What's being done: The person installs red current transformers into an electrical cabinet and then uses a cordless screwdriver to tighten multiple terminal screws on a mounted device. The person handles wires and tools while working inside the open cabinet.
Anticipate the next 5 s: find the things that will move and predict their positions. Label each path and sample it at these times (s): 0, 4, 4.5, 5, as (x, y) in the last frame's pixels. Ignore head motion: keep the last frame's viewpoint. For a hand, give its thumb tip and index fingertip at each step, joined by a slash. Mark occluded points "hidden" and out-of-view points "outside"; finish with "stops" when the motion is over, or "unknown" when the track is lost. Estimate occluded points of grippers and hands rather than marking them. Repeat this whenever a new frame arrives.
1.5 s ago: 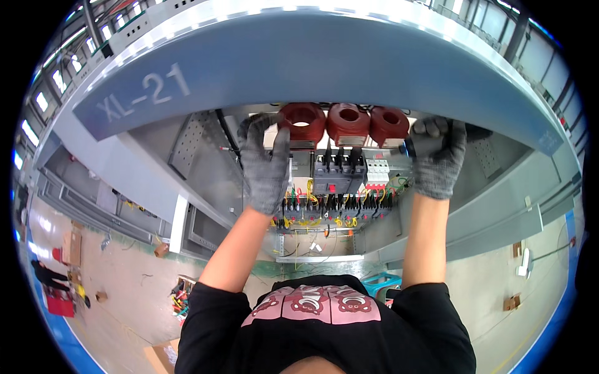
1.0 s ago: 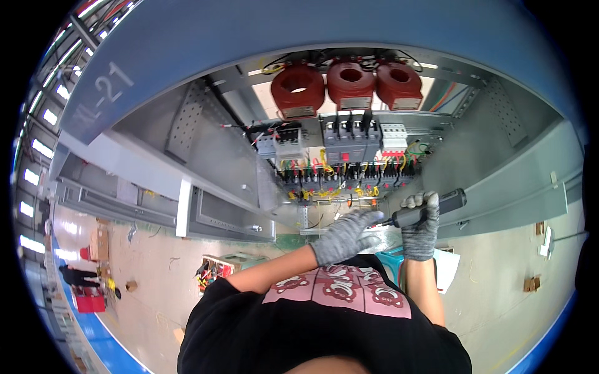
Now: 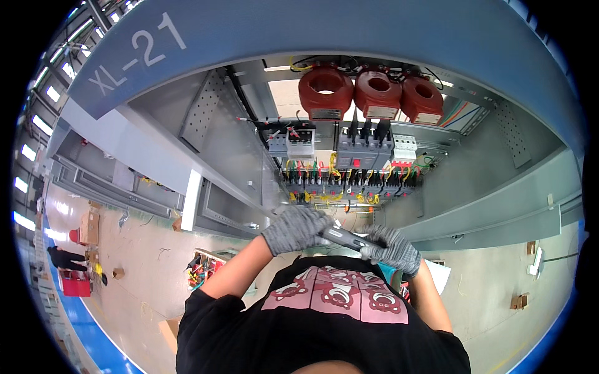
dark gray cordless screwdriver: (348, 239) (353, 302) (396, 302) (390, 297)
right hand: (362, 253)/(358, 235) (350, 301)/(350, 301) (391, 305)/(396, 306) (395, 295)/(395, 296)

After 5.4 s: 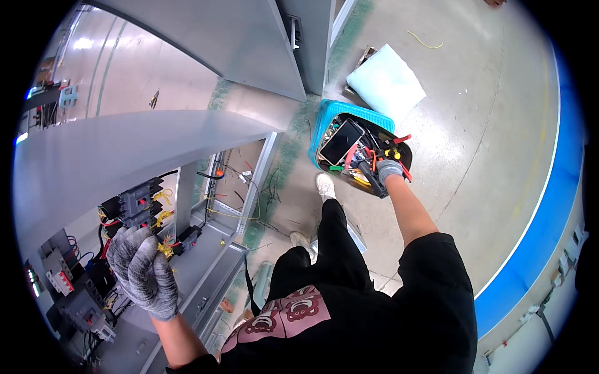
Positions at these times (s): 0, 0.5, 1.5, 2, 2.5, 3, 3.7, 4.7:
left hand: (160, 252)/(152, 241) (176, 257)/(168, 246) unknown
right hand: (374, 167)/(377, 161) (385, 182)/(382, 164) unknown

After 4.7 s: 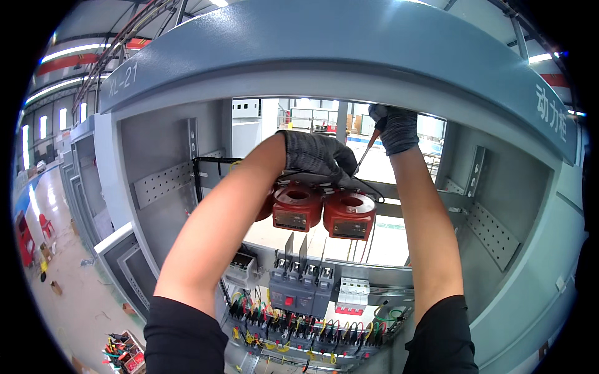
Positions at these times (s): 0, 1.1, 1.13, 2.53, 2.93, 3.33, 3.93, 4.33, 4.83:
green and orange manual screwdriver: (375, 135) (362, 135) (363, 136) (367, 130) (350, 133) (329, 132) (332, 135) (335, 127) (322, 131)
left hand: (346, 183)/(352, 174) (331, 188)/(347, 179) (332, 188)/(348, 179) (341, 224)/(327, 180) (332, 232)/(331, 197) (334, 235)/(336, 201) (346, 220)/(347, 200) (270, 228)/(271, 177) (282, 228)/(286, 180)
right hand: (392, 82)/(390, 95) (367, 74)/(363, 92) (367, 73)/(362, 93) (360, 77)/(360, 90) (350, 78)/(352, 89) (337, 78)/(336, 92) (322, 89)/(325, 97) (339, 75)/(340, 86) (325, 78)/(327, 92)

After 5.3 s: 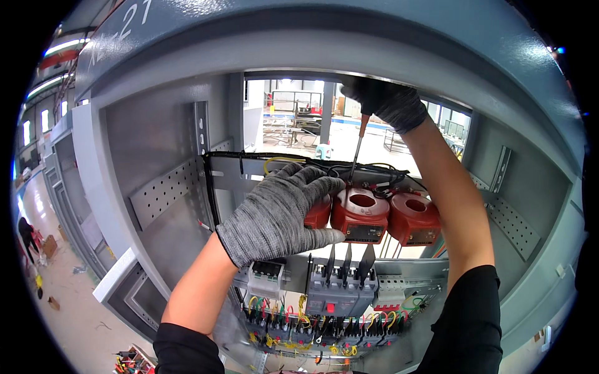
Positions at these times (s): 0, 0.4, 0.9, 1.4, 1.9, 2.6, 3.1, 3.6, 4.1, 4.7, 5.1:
green and orange manual screwdriver: (365, 119) (361, 119) (360, 120) (354, 121) (360, 118) (370, 120) (359, 124) (360, 122) (339, 114) (341, 118) (345, 116)
left hand: (339, 238)/(337, 181) (339, 238)/(339, 183) (340, 238)/(337, 181) (337, 237)/(335, 182) (333, 230)/(318, 176) (359, 226)/(352, 192) (358, 224)/(351, 198) (357, 226)/(354, 200) (358, 224)/(356, 199) (358, 225)/(354, 200) (354, 223)/(352, 197)
right hand: (363, 60)/(356, 76) (357, 63)/(362, 75) (355, 50)/(354, 70) (340, 62)/(351, 78) (359, 48)/(359, 62) (391, 54)/(385, 63) (368, 57)/(373, 68) (368, 54)/(369, 63) (338, 53)/(340, 64) (336, 57)/(330, 62) (343, 46)/(338, 61)

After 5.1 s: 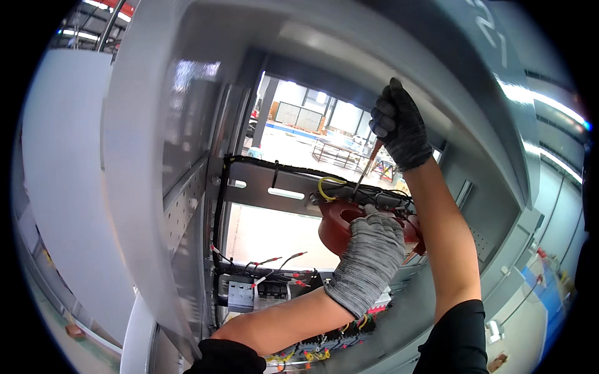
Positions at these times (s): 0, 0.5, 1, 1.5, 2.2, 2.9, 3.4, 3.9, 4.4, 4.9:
green and orange manual screwdriver: (378, 146) (363, 144) (359, 139) (353, 133) (344, 140) (356, 136) (398, 125) (345, 362) outside outside
left hand: (381, 240)/(379, 218) (308, 196)/(303, 181) (300, 187)/(305, 168) (352, 135)/(340, 131) (369, 109)/(359, 98) (374, 102)/(367, 109) (315, 174)/(303, 137) outside/(316, 358) outside outside
right hand: (395, 85)/(390, 97) (388, 91)/(388, 104) (374, 84)/(374, 100) (358, 83)/(349, 100) (364, 100)/(356, 83) (354, 76)/(341, 86) (424, 112)/(420, 102) (382, 352)/(376, 344) outside outside

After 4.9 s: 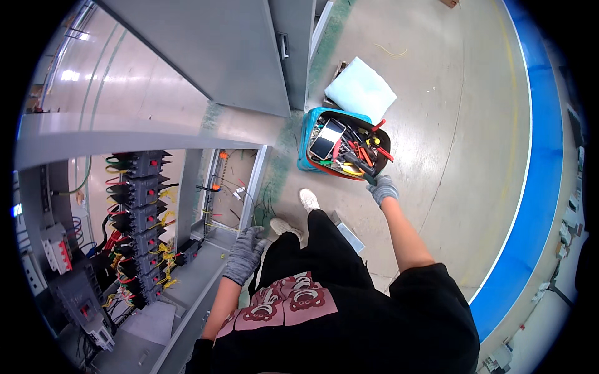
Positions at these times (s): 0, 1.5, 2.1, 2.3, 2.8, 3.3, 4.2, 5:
dark gray cordless screwdriver: (358, 165) (368, 178) (182, 301) (168, 334) (131, 334) (127, 335) (124, 349) (129, 336)
left hand: (263, 243)/(259, 230) (264, 240)/(257, 231) (162, 308)/(155, 286) (149, 339)/(139, 320) (127, 350)/(114, 328) (124, 350)/(112, 329) (132, 345)/(121, 329) (122, 345)/(114, 326)
right hand: (366, 186)/(375, 180) (376, 192)/(379, 181) (187, 312)/(186, 292) (166, 349)/(161, 333) (127, 341)/(130, 341) (122, 342)/(126, 342) (121, 355)/(126, 352) (126, 353)/(127, 346)

